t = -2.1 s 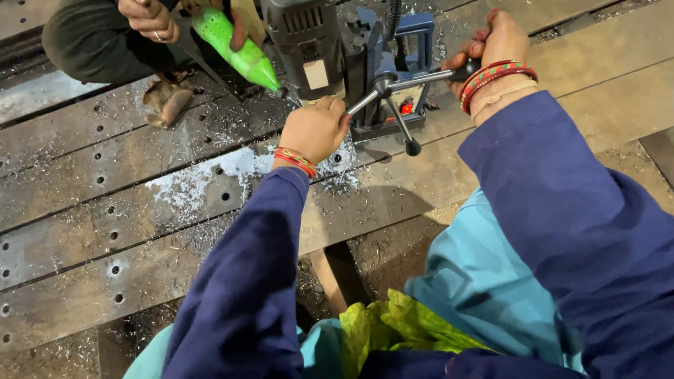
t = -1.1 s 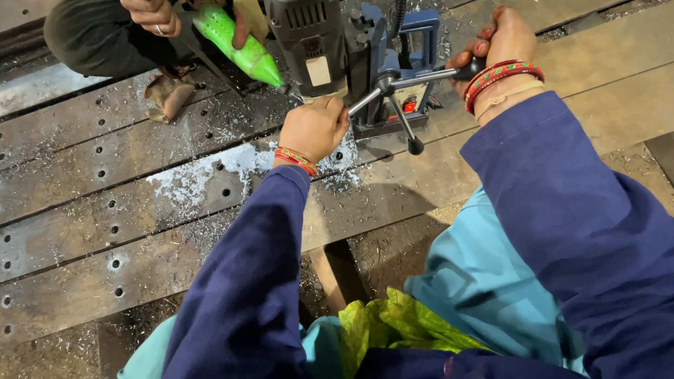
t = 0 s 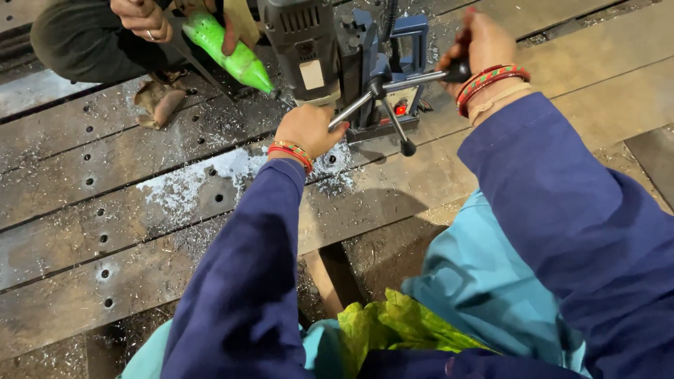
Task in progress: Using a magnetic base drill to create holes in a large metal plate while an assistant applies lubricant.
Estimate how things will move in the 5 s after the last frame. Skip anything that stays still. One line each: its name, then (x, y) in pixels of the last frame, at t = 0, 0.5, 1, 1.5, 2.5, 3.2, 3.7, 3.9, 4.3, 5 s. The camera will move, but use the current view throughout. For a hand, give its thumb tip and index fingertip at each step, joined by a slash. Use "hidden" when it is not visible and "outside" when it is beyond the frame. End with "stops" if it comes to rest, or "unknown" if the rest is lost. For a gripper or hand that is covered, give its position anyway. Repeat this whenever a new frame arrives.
right hand: (474, 13)/(468, 25) (428, 43)/(429, 55) (417, 57)/(427, 75) (432, 71)/(435, 79) (434, 72)/(435, 79) (435, 73)/(436, 78) (432, 70)/(433, 75) (431, 70)/(433, 75) (429, 71)/(434, 77) (431, 71)/(441, 82)

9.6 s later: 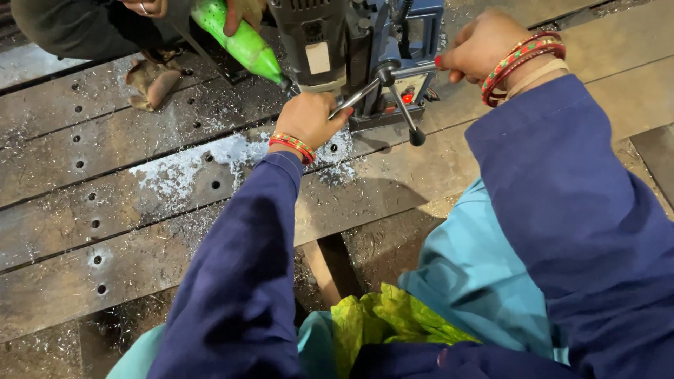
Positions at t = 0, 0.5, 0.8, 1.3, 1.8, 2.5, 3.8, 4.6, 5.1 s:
three-spoke drill feed handle with black knobs: (386, 74) (389, 75) (390, 77) (396, 84) (400, 80) (398, 70) (388, 72) stops
left hand: (351, 112)/(330, 115) (353, 112)/(330, 116) (356, 116)/(331, 119) (364, 114)/(326, 130) (363, 122)/(317, 132) (350, 117)/(326, 120) (349, 124)/(328, 122) stops
right hand: (440, 63)/(455, 73) (443, 59)/(445, 72) (440, 64)/(442, 79) (437, 52)/(436, 63) (433, 48)/(436, 57) outside/(453, 22) (413, 103)/(411, 136) (410, 101)/(419, 131) (407, 100)/(417, 129)

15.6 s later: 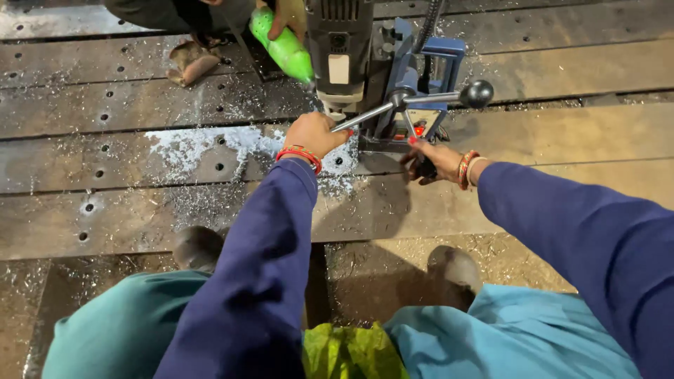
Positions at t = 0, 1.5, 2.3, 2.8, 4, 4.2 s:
right hand: (412, 139)/(403, 161) (411, 129)/(424, 166) stops

